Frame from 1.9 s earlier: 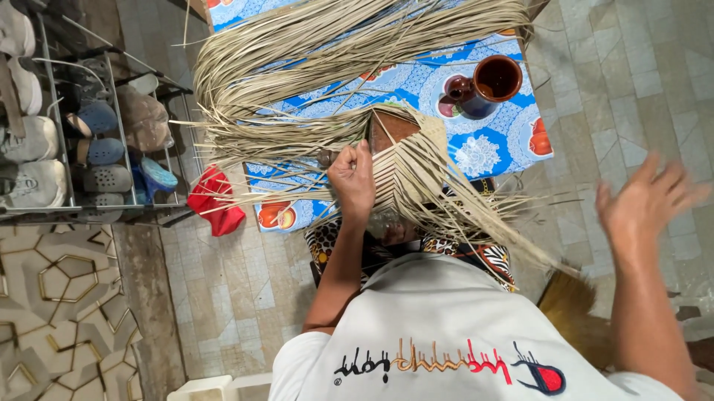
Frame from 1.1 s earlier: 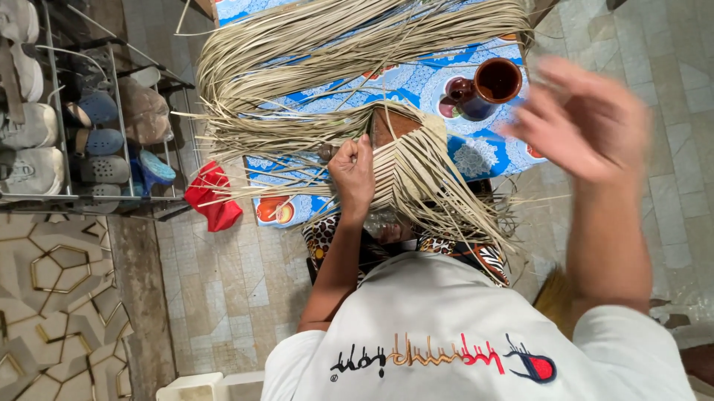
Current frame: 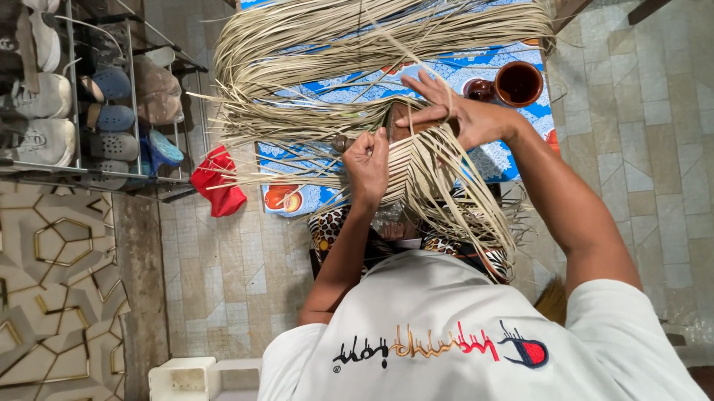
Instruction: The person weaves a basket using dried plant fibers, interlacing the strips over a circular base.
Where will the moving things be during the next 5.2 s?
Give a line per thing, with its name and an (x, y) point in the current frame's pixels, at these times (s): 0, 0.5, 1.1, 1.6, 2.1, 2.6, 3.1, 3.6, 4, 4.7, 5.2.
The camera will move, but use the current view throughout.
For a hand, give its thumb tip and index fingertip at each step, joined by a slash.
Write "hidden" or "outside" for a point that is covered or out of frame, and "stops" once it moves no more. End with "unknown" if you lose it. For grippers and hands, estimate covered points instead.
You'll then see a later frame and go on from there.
left hand: (379, 131)/(372, 158) (378, 132)/(371, 159) (380, 132)/(377, 158) (404, 142)/(421, 137) (404, 153)/(423, 141) (399, 145)/(421, 134) (400, 145)/(420, 135) (407, 144)/(421, 140) (406, 142)/(421, 138) (410, 135)/(425, 131) (417, 131)/(420, 135)
right hand: (443, 163)/(399, 122) (438, 165)/(407, 125) (423, 146)/(418, 132) (431, 152)/(425, 142) (419, 128)/(413, 119) (430, 155)/(423, 145) (417, 122)/(419, 118) (422, 133)/(419, 121) (432, 139)/(432, 134) (425, 105)/(422, 114) (423, 115)/(426, 118)

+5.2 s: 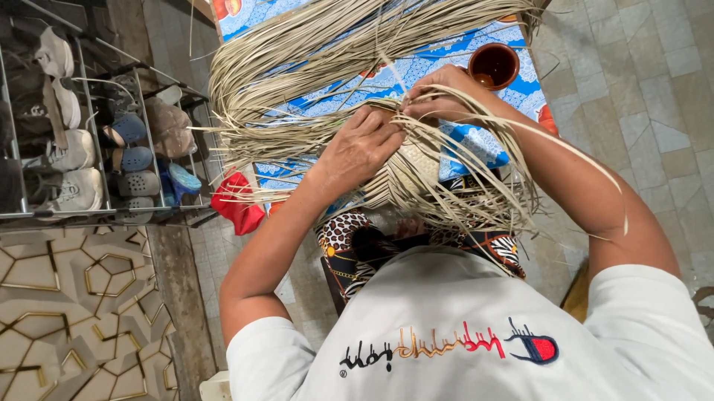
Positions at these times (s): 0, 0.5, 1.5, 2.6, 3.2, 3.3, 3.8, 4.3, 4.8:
partly woven straw basket: (406, 162) (405, 161) (404, 164) (394, 165) (411, 146) (408, 150) (411, 158) (417, 160) (401, 161)
left hand: (393, 131)/(397, 134) (397, 132)/(405, 126) (396, 135)/(406, 127) (383, 135)/(415, 122) (395, 123)/(421, 112) (394, 122)/(418, 118) (401, 131)/(429, 115) (348, 88)/(352, 92) (368, 108)/(358, 65)
right hand: (403, 113)/(407, 115) (409, 114)/(411, 112) (402, 107)/(407, 106) (523, 60)/(502, 83) (516, 227)/(505, 195) (474, 205)/(463, 174) (388, 185)/(421, 129) (389, 193)/(421, 139) (398, 193)/(416, 142)

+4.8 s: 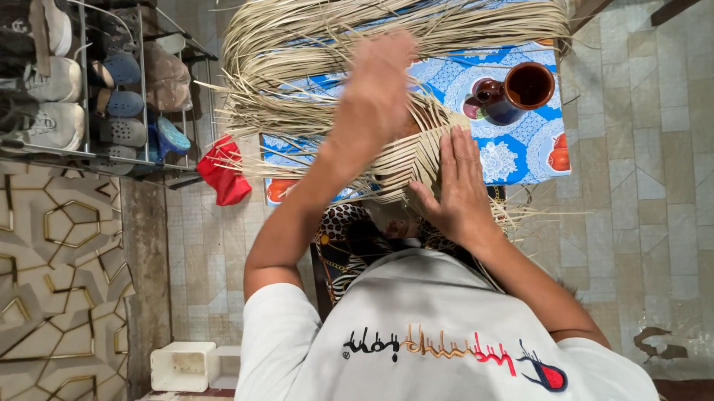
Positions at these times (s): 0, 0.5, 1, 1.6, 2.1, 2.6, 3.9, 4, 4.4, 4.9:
left hand: (401, 91)/(404, 43) (478, 205)/(466, 151) (470, 195)/(459, 149) (451, 167)/(436, 126) (434, 162)/(415, 126) (433, 161)/(413, 124) (362, 154)/(369, 148) (368, 156)/(376, 150) (377, 153)/(377, 148) (370, 153)/(370, 152)
right hand: (413, 184)/(443, 135) (457, 120)/(454, 116) (442, 119)/(443, 119) (446, 114)/(449, 120) (441, 111)/(440, 118) (434, 106)/(443, 120) (461, 103)/(448, 103) (462, 103)/(448, 103) (437, 113)/(452, 106) (406, 153)/(442, 106)

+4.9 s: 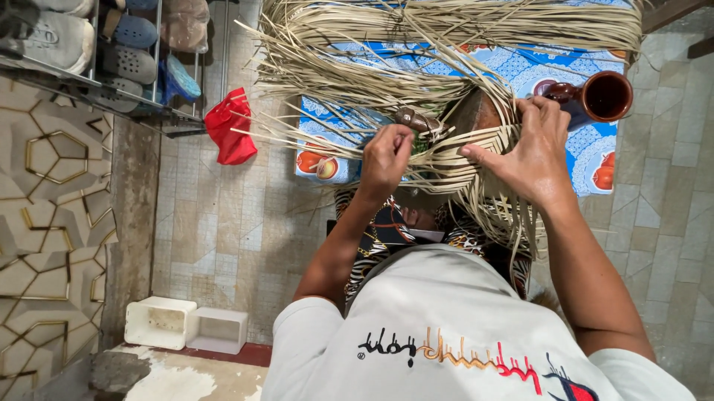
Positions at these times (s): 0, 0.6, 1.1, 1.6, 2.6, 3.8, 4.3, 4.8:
left hand: (411, 141)/(411, 139) (402, 153)/(405, 151) (314, 139)/(309, 151) (381, 125)/(381, 121) (432, 123)/(455, 113) (442, 118)/(441, 119) (383, 86)/(382, 88) (316, 85)/(317, 82)

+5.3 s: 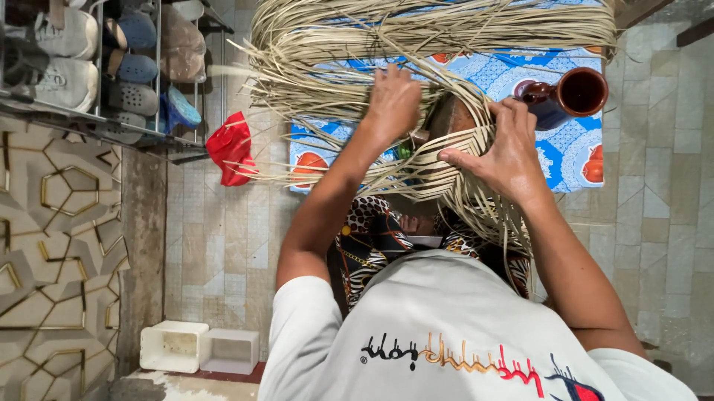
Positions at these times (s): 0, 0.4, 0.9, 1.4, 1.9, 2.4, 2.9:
left hand: (399, 106)/(405, 107) (435, 108)/(427, 112) (427, 93)/(428, 102) (219, 45)/(206, 43) (412, 136)/(411, 123) (340, 126)/(339, 134) (380, 117)/(380, 105)
right hand: (444, 155)/(488, 105) (441, 155)/(490, 106) (443, 152)/(490, 103) (442, 147)/(487, 100) (438, 147)/(487, 100) (438, 149)/(485, 101) (495, 92)/(478, 109)

